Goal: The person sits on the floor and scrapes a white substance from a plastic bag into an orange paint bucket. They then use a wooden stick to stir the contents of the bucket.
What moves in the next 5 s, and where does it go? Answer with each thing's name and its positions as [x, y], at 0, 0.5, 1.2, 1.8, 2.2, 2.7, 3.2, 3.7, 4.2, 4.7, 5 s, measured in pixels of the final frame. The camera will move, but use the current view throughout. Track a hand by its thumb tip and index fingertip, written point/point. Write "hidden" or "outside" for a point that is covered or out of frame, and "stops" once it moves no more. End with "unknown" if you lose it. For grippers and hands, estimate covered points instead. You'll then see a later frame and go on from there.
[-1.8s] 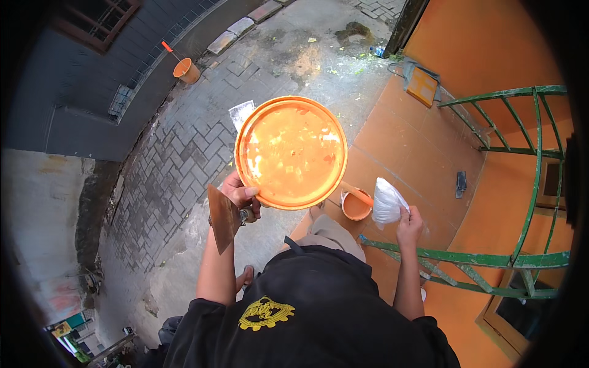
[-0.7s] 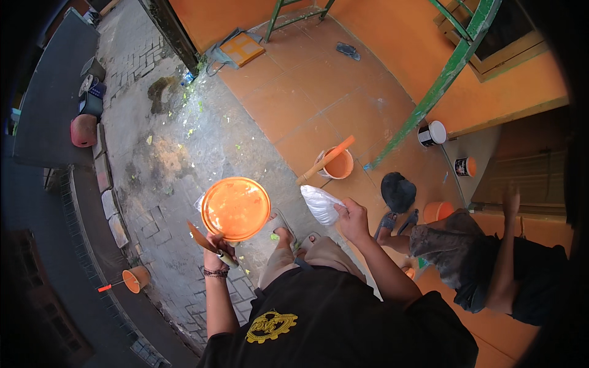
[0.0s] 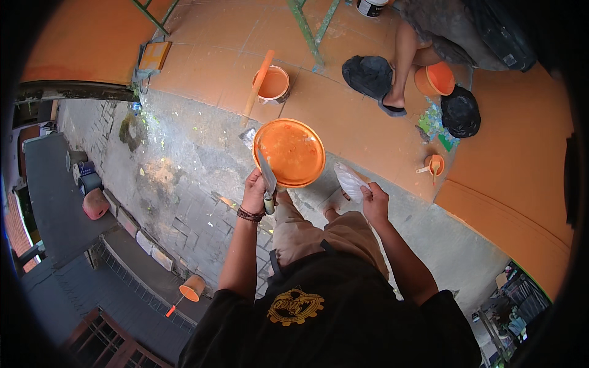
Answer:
orange bucket lid: [289, 153] [372, 149] [376, 153] [386, 154] [406, 165] [403, 180] [399, 185] stops
white plastic bag of filler: [350, 181] [391, 187] [388, 160] stops
narrow putty knife: [248, 139] [369, 123] [380, 136] [393, 137] [417, 147] [416, 165] [408, 174] [401, 182] [404, 191] [395, 206] [386, 211]
wide putty knife: [268, 178] [375, 156] [379, 156] [390, 154] [413, 168] [407, 175] [397, 185] [394, 184] [396, 201] [393, 220] [390, 224]
left hand: [265, 171]/[271, 168] [372, 149]/[373, 147] [378, 151]/[379, 150] [393, 151]/[390, 152] [416, 164]/[414, 163] [410, 176]/[409, 176] [399, 183]/[400, 183] [394, 186]/[396, 186] [395, 195]/[396, 196] [387, 207]/[389, 206] [379, 214]/[382, 210]
right hand: [364, 188]/[365, 187] [409, 179]/[407, 183] [403, 154]/[401, 155] [387, 184]/[385, 183] [395, 218]/[392, 222] [418, 203]/[414, 203] [406, 197]/[403, 194] [402, 194]/[400, 191] [390, 197]/[389, 196] [387, 223]/[385, 220] [385, 223]/[382, 224]

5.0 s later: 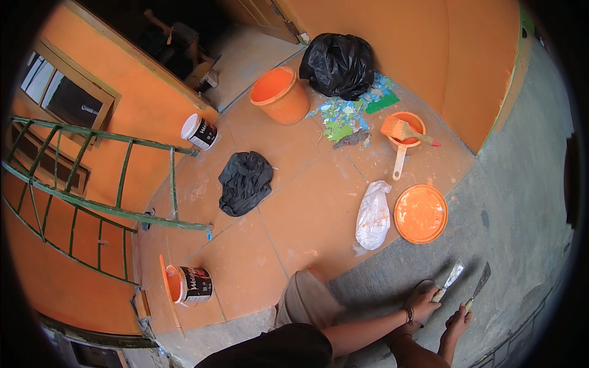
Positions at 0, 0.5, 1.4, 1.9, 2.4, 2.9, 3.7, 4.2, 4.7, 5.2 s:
narrow putty knife: [448, 282] [449, 273] [447, 244] [447, 245] [450, 242] [452, 243] [454, 238] [452, 246] [446, 248] [447, 254]
wide putty knife: [479, 286] [465, 285] [454, 260] [454, 259] [455, 256] [456, 258] [460, 249] [455, 258] [459, 251] [461, 243]
left hand: [439, 304]/[440, 288] [443, 293]/[436, 288] [444, 266]/[440, 270] [444, 266]/[440, 269] [445, 266]/[442, 268] [447, 268]/[441, 269] [447, 267]/[440, 268] [446, 267]/[441, 270] [444, 264]/[440, 267] [448, 269]/[441, 269]
right hand: [467, 303]/[462, 310] [455, 305]/[457, 302] [451, 283]/[457, 272] [450, 281]/[456, 271] [449, 278]/[457, 267] [449, 280]/[456, 269] [453, 269]/[460, 260] [451, 281]/[457, 269] [452, 274]/[458, 264] [455, 267]/[461, 258]

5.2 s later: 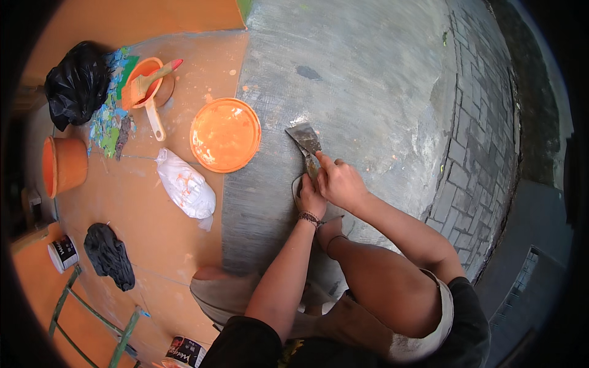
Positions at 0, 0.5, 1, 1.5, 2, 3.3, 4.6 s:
narrow putty knife: [307, 158] [305, 145] [304, 144] [302, 140] [302, 141] [321, 200] [300, 159]
wide putty knife: [307, 141] [323, 166] [322, 163] [310, 159] [315, 162] [325, 212] [324, 180]
left hand: [323, 175]/[316, 177] [321, 175]/[320, 178] [321, 174]/[320, 178] [322, 178]/[314, 179] [319, 178]/[315, 181] [332, 222]/[327, 218] [321, 185]/[307, 186]
right hand: [325, 176]/[324, 157] [342, 198]/[339, 178] [340, 191]/[337, 175] [324, 185]/[323, 169] [330, 191]/[329, 172] [350, 249]/[350, 230] [346, 208]/[344, 189]

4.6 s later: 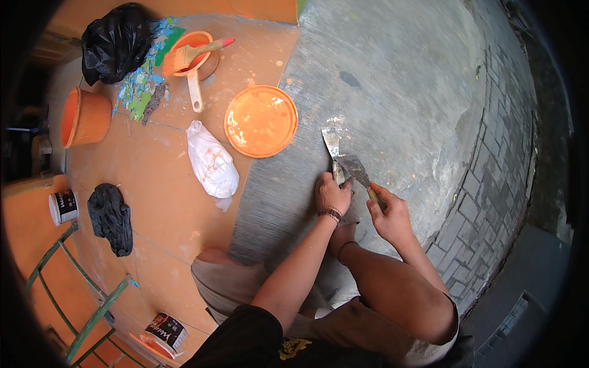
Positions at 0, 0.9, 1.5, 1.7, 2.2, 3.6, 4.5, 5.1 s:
narrow putty knife: [333, 152] [332, 144] [333, 141] [337, 138] [334, 134] [335, 133] [339, 144] [335, 137]
wide putty knife: [357, 173] [342, 167] [348, 161] [352, 158] [345, 154] [347, 150] [357, 164] [349, 155]
right hand: [373, 202]/[374, 185] [357, 203]/[358, 183] [361, 199]/[362, 179] [363, 194]/[364, 176] [353, 183]/[356, 165] [360, 187]/[361, 168] [367, 198]/[369, 181] [360, 184]/[362, 165]

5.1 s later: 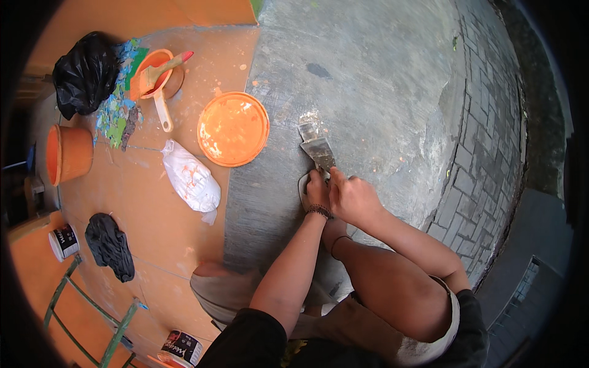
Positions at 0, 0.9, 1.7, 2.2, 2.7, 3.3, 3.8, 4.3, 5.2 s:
orange bucket lid: [233, 129] [233, 129] [233, 129] [233, 129] [233, 129] [233, 129] [233, 129] [224, 130] [211, 129]
narrow putty knife: [308, 135] [314, 149] [324, 147] [335, 144] [331, 147] [248, 170] [172, 207] [184, 207] [187, 205]
wide putty knife: [321, 155] [343, 134] [347, 149] [377, 157] [369, 164] [304, 150] [186, 204] [194, 205] [196, 202]
left hand: [333, 176]/[321, 176] [332, 175]/[321, 176] [324, 181]/[321, 177] [336, 183]/[335, 179] [332, 183]/[328, 184] [279, 193]/[276, 195] [203, 220]/[202, 220] [205, 227]/[203, 226] [207, 224]/[206, 224]
right hand: [336, 183]/[336, 163] [364, 159]/[358, 159] [371, 173]/[373, 175] [386, 177]/[387, 181] [390, 172]/[379, 190] [320, 182]/[317, 186] [245, 156]/[246, 152] [227, 108]/[231, 106] [259, 92]/[266, 96]

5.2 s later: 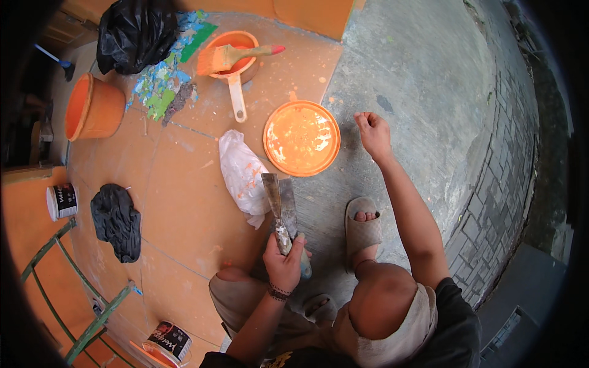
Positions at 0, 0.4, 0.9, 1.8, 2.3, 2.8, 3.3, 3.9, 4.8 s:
orange bucket lid: [302, 138] [302, 138] [302, 135] [308, 139] [305, 138] [290, 141] [276, 141] stops
narrow putty knife: [277, 213] [290, 206] [288, 204] [304, 213] [296, 213] [259, 258] [168, 309] [178, 246] [156, 202]
wide putty knife: [290, 211] [303, 207] [300, 202] [317, 212] [308, 212] [276, 259] [183, 315] [173, 245] [153, 206]
left hand: [301, 236]/[296, 236] [310, 232]/[305, 232] [309, 230]/[304, 231] [322, 237]/[316, 236] [315, 237]/[310, 236] [294, 271]/[290, 262] [202, 313]/[193, 303] [199, 254]/[186, 255] [203, 150]/[209, 136]
right hand: [361, 118]/[362, 122] [348, 123]/[351, 122] [335, 117]/[340, 119] [375, 135]/[375, 143] [345, 132]/[341, 124] [333, 170]/[327, 163] [321, 301]/[317, 271] [257, 245]/[255, 231] [208, 162]/[209, 157]

